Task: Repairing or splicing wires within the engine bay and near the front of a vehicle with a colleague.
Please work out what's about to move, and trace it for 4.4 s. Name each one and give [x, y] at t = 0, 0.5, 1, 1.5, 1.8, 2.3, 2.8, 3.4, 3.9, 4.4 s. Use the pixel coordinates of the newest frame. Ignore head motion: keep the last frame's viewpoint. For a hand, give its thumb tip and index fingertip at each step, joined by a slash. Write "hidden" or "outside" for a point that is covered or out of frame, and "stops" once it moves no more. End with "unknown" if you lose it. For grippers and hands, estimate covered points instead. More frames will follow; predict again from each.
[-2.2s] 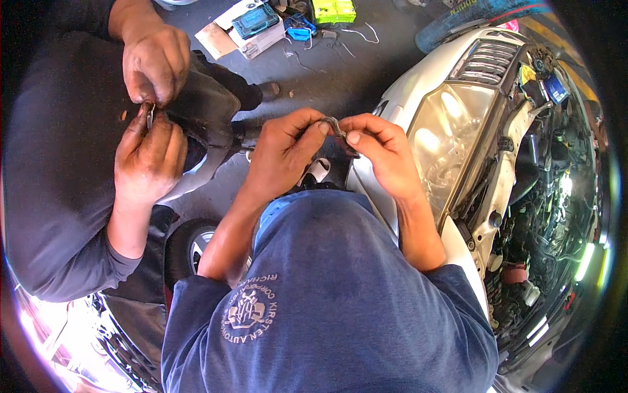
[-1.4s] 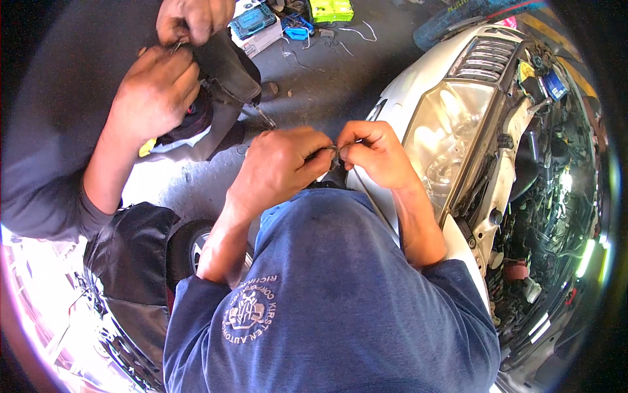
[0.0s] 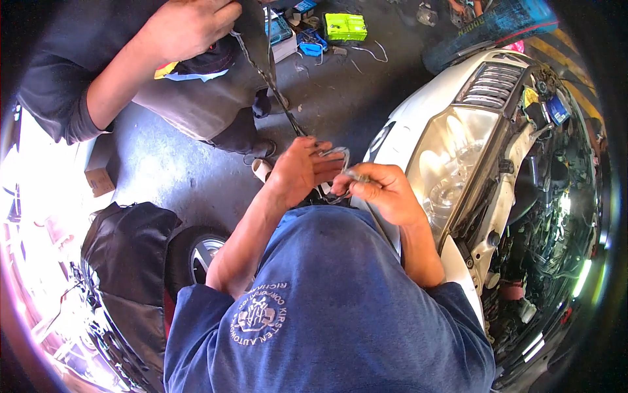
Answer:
dark taped wire harness: [344, 154] [333, 137] [345, 117] [324, 138] [315, 121] [329, 119] [320, 116] [314, 107] [301, 117] [299, 114]
left hand: [311, 141]/[333, 144] [336, 174]/[359, 167] [334, 182]/[334, 177] [305, 118]/[325, 119] [318, 130]/[331, 126] [323, 131]/[334, 128] [314, 131]/[330, 135] [308, 144]/[311, 136] [306, 152]/[310, 147] [303, 154]/[309, 146]
right hand: [355, 186]/[340, 178] [346, 177]/[330, 153] [355, 116]/[332, 124] [338, 173]/[332, 176] [328, 151]/[322, 163] [339, 147]/[329, 158] [343, 149]/[341, 138] [321, 143]/[312, 126] [322, 139]/[308, 132] [319, 133]/[306, 125]

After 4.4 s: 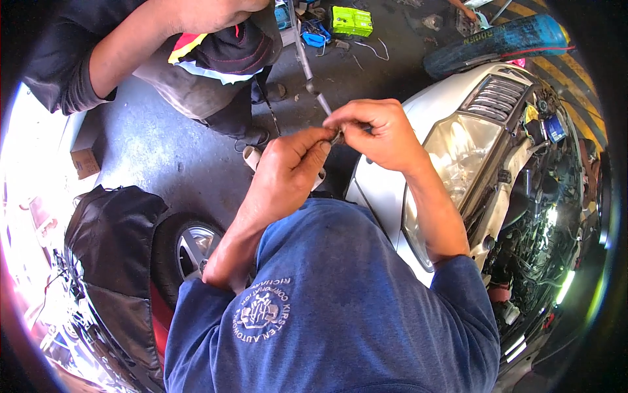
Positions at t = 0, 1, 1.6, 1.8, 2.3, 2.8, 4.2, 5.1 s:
dark taped wire harness: [324, 104] [338, 103] [343, 99] [323, 88] [314, 99] [310, 104] [379, 99] [353, 103]
left hand: [325, 146]/[329, 139] [315, 129]/[333, 125] [323, 115]/[319, 117] [338, 98]/[344, 108] [336, 111]/[346, 116] [337, 114]/[347, 116] [364, 138]/[371, 122] [349, 134]/[349, 141]
right hand: [342, 126]/[330, 117] [348, 123]/[344, 117] [342, 123]/[331, 119] [344, 128]/[331, 128] [355, 132]/[345, 137] [357, 136]/[350, 135] [376, 118]/[373, 103] [363, 130]/[355, 123]

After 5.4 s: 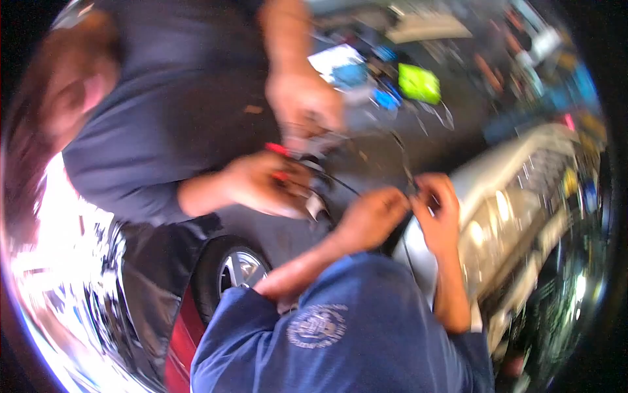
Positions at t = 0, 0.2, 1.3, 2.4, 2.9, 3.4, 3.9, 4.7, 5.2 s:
dark taped wire harness: [407, 175] [391, 160] [347, 142] [371, 152] [348, 129] [353, 175] [352, 178] [363, 190] [355, 189]
left hand: [405, 207]/[400, 206] [394, 202]/[387, 203] [337, 182]/[338, 189] [357, 169]/[366, 172] [325, 185]/[342, 180] [330, 182]/[344, 178] [333, 179]/[341, 175] [352, 188]/[357, 195] [345, 185]/[358, 188]
right hand: [414, 203]/[416, 187] [403, 206]/[397, 195] [349, 174]/[347, 173] [384, 141]/[384, 137] [367, 92]/[365, 89] [367, 170]/[353, 153] [360, 181]/[361, 181] [363, 180]/[366, 188] [363, 175]/[364, 185]

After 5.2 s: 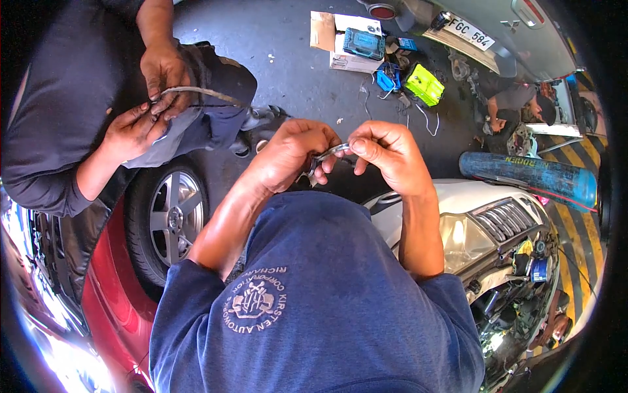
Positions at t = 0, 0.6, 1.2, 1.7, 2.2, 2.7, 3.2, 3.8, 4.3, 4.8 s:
dark taped wire harness: [337, 149] [348, 153] [342, 147] [342, 134] [348, 137] [328, 126] [339, 117] [346, 114] [338, 119] [325, 157]
left hand: [328, 141]/[339, 150] [334, 151]/[331, 149] [327, 135]/[334, 137] [329, 143]/[341, 149] [332, 160]/[348, 161] [314, 108]/[337, 112] [331, 132]/[340, 124] [337, 146]/[340, 131] [324, 140]/[330, 133] [306, 154]/[313, 146]
right hand: [354, 139]/[348, 150] [348, 141]/[358, 159] [360, 141]/[353, 147] [364, 127]/[358, 133] [360, 109]/[357, 115] [336, 150]/[337, 139] [345, 134]/[340, 135] [348, 130]/[344, 136] [356, 132]/[354, 109] [338, 167]/[336, 160]

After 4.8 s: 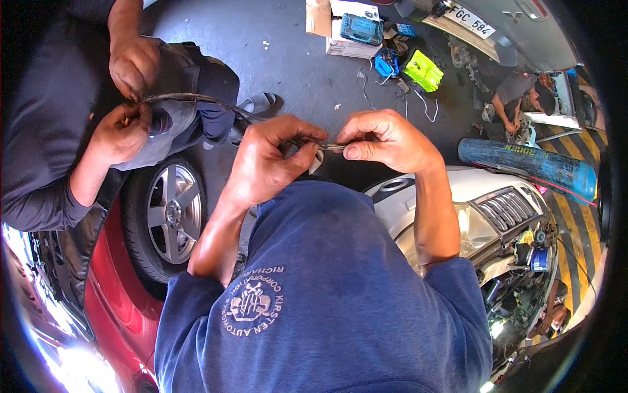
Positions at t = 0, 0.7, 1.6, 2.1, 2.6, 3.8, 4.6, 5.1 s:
dark taped wire harness: [332, 147] [338, 149] [341, 149] [342, 148] [340, 149] [344, 144] [331, 145] [324, 161]
left hand: [311, 144]/[319, 136] [329, 152]/[332, 160] [336, 150]/[340, 160] [331, 149]/[341, 156] [331, 147]/[339, 153] [331, 150]/[341, 149] [316, 150]/[319, 148] [312, 163]/[312, 162]
right hand: [346, 157]/[343, 150] [350, 156]/[353, 148] [352, 155]/[358, 148] [354, 151]/[358, 146] [351, 149]/[354, 145] [356, 143]/[357, 141] [342, 155]/[339, 156] [324, 168]/[329, 163]

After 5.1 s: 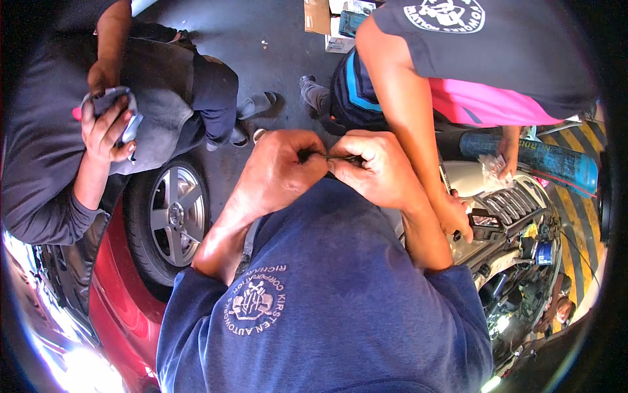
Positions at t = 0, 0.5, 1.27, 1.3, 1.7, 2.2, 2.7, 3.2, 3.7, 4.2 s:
dark taped wire harness: [331, 158] [287, 150] [216, 192] [219, 195] [235, 245] [274, 328] [297, 343] [293, 340] [293, 344] [298, 352]
left hand: [320, 160]/[319, 160] [275, 157]/[289, 159] [211, 193]/[215, 196] [209, 195]/[214, 201] [224, 239]/[232, 247] [266, 317]/[269, 325] [293, 337]/[294, 339] [286, 333]/[290, 336] [285, 338]/[288, 343] [287, 348]/[291, 349]
right hand: [331, 165]/[336, 160] [296, 153]/[295, 156] [213, 209]/[219, 206] [213, 212]/[217, 210] [232, 260]/[231, 257] [280, 342]/[276, 337] [297, 350]/[295, 348] [296, 348]/[294, 347] [295, 350]/[293, 348] [310, 360]/[309, 352]

